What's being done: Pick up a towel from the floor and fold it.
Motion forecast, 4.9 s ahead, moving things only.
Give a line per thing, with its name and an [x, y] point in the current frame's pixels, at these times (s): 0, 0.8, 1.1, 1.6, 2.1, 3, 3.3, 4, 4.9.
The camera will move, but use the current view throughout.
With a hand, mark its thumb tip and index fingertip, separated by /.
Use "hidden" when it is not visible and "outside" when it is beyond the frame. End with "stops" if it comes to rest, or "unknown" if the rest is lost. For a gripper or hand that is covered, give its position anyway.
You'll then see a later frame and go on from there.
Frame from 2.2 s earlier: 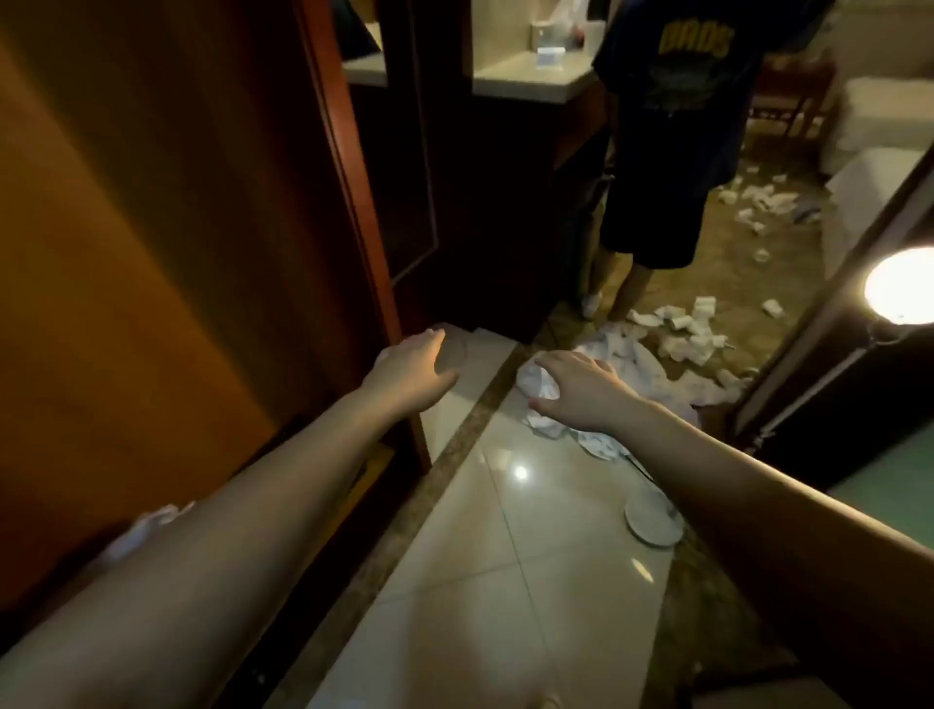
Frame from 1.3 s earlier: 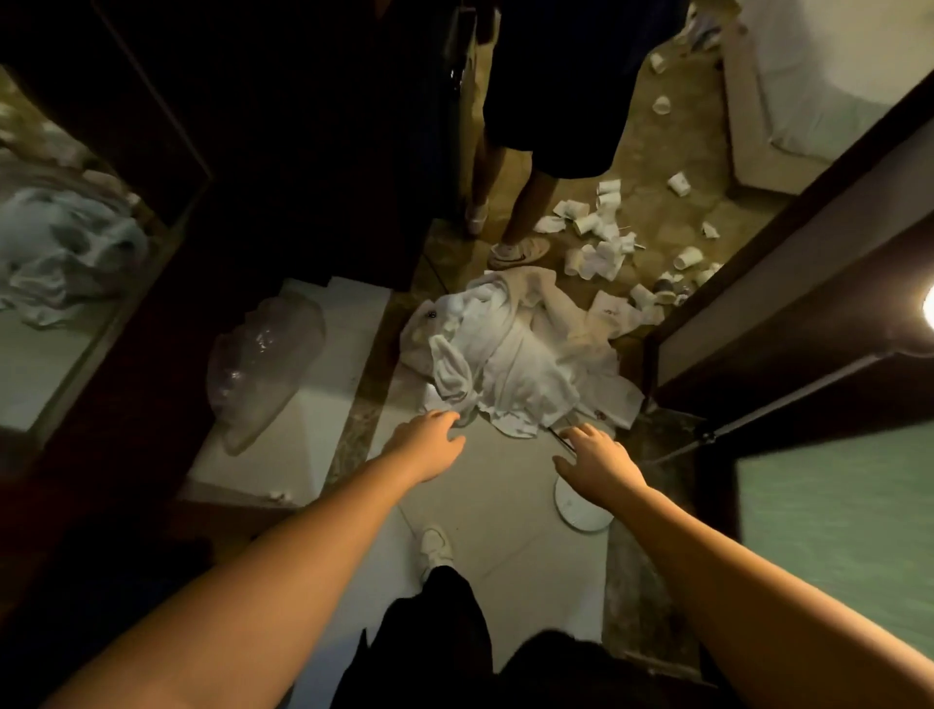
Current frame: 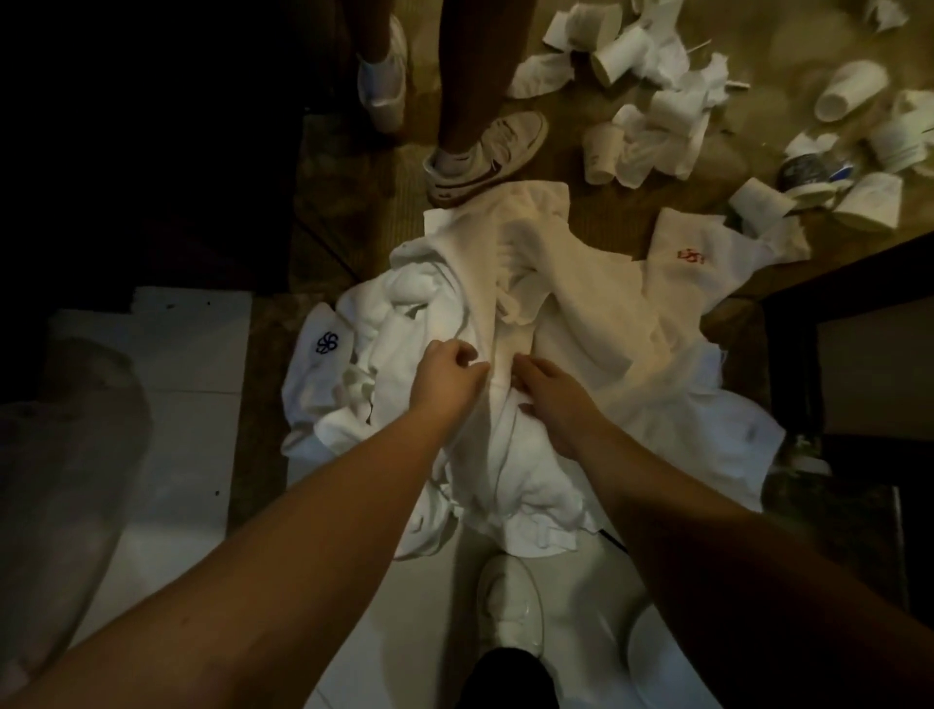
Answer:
white towel with dark blue flower logo: [482, 387] [477, 354] [463, 410] [341, 693] hidden hidden hidden hidden hidden
left hand: [486, 361]/[476, 358] [383, 393]/[370, 378] [444, 509]/[456, 440] unknown
right hand: [516, 358]/[512, 361] [545, 338]/[516, 345] [428, 316]/[382, 308] unknown

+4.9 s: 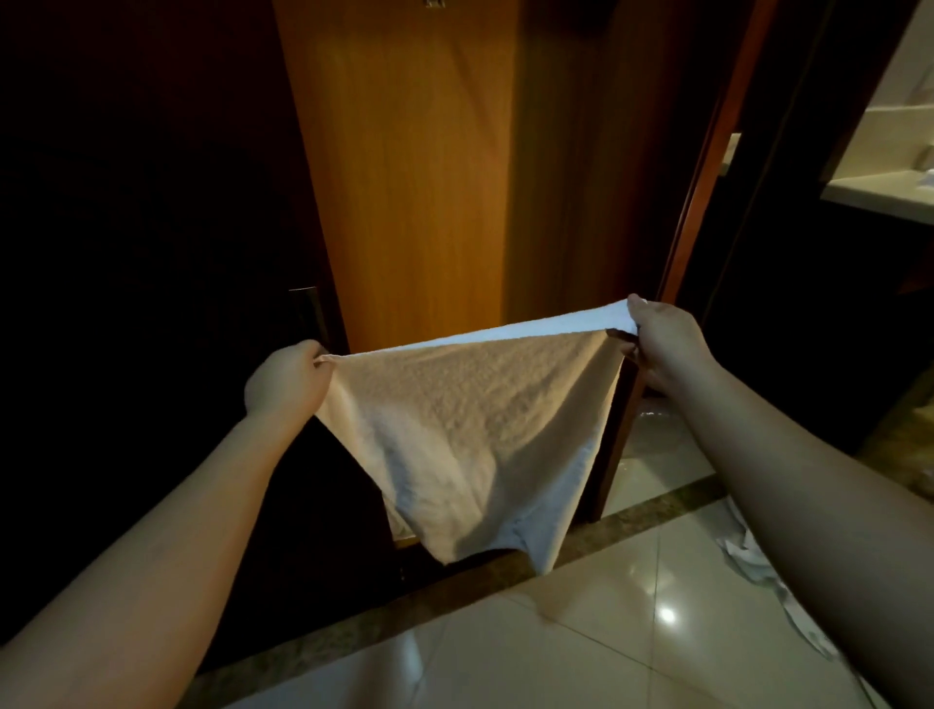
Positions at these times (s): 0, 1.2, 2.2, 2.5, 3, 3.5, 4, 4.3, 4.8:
white towel with dark blue flower logo: [474, 424] [452, 494] [443, 516] [448, 535] [453, 503] [483, 482] [483, 454] [468, 401] [479, 387]
left hand: [322, 354]/[321, 362] [303, 387]/[313, 390] [426, 414]/[444, 405] [444, 412]/[459, 397] [452, 392]/[482, 384] [423, 443]/[421, 432] [426, 364]/[412, 353] [421, 273]/[415, 262] [420, 228]/[442, 225]
right hand: [630, 297]/[622, 306] [598, 362]/[603, 377] [464, 415]/[442, 423] [458, 427]/[447, 401] [469, 420]/[460, 387] [525, 356]/[501, 345] [578, 318]/[552, 316] [580, 270]/[553, 262] [552, 271]/[527, 278]

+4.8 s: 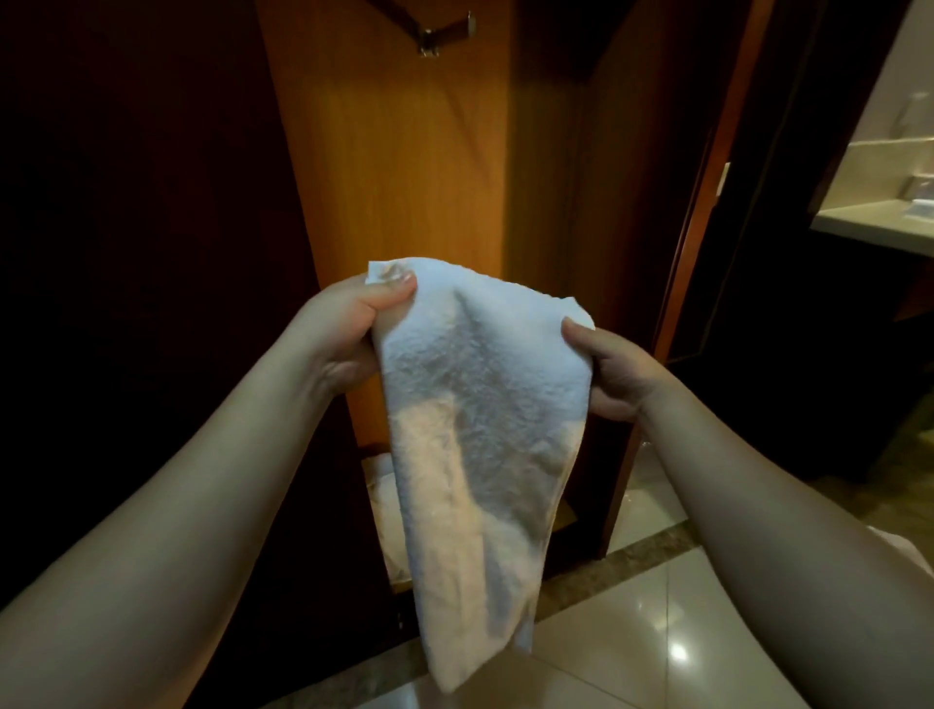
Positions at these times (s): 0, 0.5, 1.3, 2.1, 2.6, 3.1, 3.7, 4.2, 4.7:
white towel with dark blue flower logo: [479, 446] [483, 463] [470, 546] [452, 514] [469, 508] [482, 447] [459, 418] [488, 436] [523, 456]
left hand: [415, 284]/[437, 279] [406, 304]/[419, 299] [461, 399]/[473, 380] [468, 368]/[501, 376] [458, 377]/[435, 358] [460, 316]/[479, 325] [448, 221]/[448, 240] [463, 221]/[445, 241] [486, 297]/[499, 345]
right hand: [551, 325]/[526, 330] [552, 311]/[535, 325] [497, 400]/[464, 406] [453, 466]/[458, 448] [484, 369]/[472, 368] [545, 358]/[486, 364] [462, 467]/[461, 453] [528, 463]/[481, 455] [561, 327]/[526, 349]

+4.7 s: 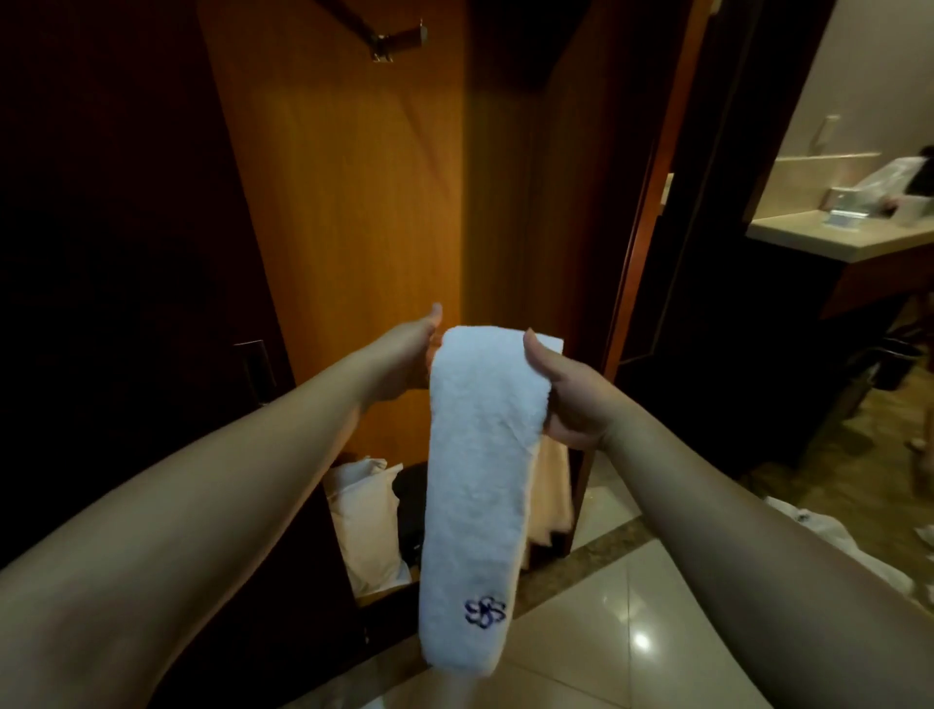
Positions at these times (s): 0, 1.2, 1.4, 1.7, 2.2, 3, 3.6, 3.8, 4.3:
white towel with dark blue flower logo: [482, 460] [461, 98] [450, 68] [445, 62] [428, 8] [387, 12] [386, 42] [381, 79] [397, 121]
left hand: [442, 304]/[456, 351] [368, 129]/[408, 153] [362, 78]/[393, 85] [354, 42]/[372, 70] outside/[361, 8] outside/[330, 5] [349, 64]/[352, 88] [370, 102]/[384, 138] [399, 194]/[397, 205]
right hand: [514, 333]/[482, 355] [504, 42]/[501, 98] [515, 33]/[516, 52] [546, 30]/[543, 57] outside outside/[434, 5] [443, 49]/[427, 83] [433, 88]/[424, 120] [419, 193]/[429, 198]

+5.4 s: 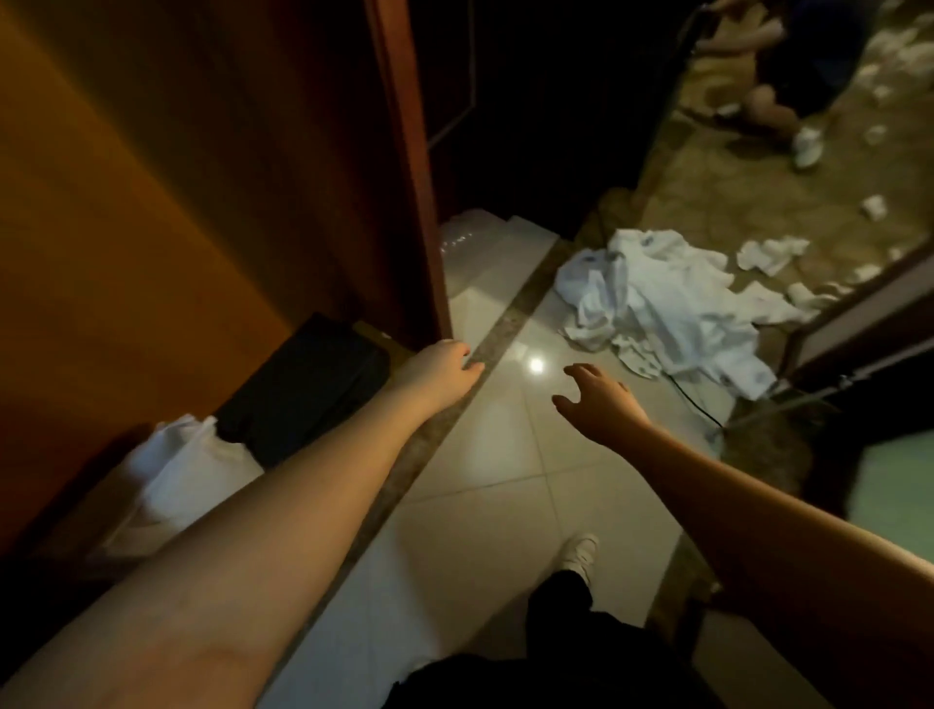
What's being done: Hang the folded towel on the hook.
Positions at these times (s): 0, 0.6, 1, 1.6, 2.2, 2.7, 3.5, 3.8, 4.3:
white towel with red flower logo: [671, 314] [671, 314] [671, 314] [671, 314] [660, 306] [667, 283] [725, 181] [747, 130] [756, 66]
left hand: [482, 360]/[468, 354] [627, 317]/[612, 327] [642, 299]/[635, 307] [654, 298]/[648, 304] [661, 298]/[656, 307] [673, 265]/[676, 269] [748, 149]/[732, 154] [756, 81]/[771, 71] outside
right hand: [554, 397]/[567, 367] [689, 353]/[699, 352] [687, 333]/[699, 344] [691, 331]/[686, 344] [695, 327]/[692, 338] [682, 297]/[684, 302] [766, 123]/[753, 133] [802, 59]/[781, 86] outside

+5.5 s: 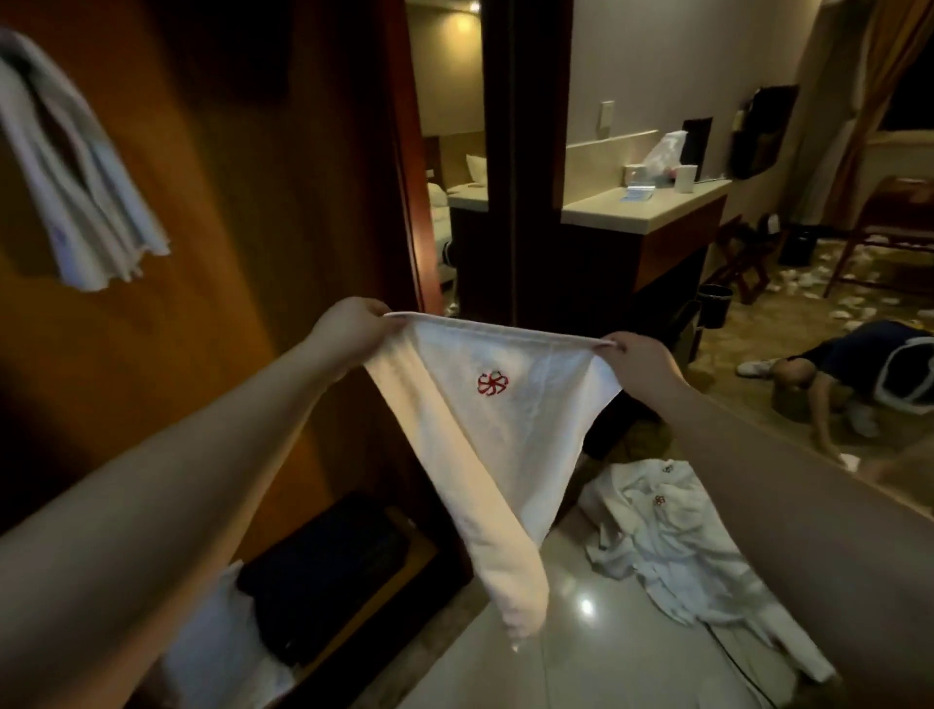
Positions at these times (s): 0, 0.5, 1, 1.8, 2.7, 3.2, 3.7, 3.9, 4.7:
white towel with red flower logo: [493, 446] [400, 543] [294, 552] [210, 672] [214, 659] [232, 634] [262, 586] [272, 588] [268, 648]
left hand: [402, 314]/[394, 324] [175, 394]/[162, 402] [84, 391]/[109, 389] [64, 473]/[130, 456] [89, 490]/[111, 469] [42, 488]/[78, 459] [47, 478]/[84, 452] [49, 468]/[87, 446] [67, 510]/[88, 496]
right hand: [601, 342]/[595, 349] [511, 323]/[505, 335] [399, 363]/[382, 336] [82, 492]/[73, 493] [166, 492]/[211, 489] [292, 450]/[320, 454] [323, 386]/[318, 405] [336, 379]/[325, 393] [321, 472]/[306, 469]

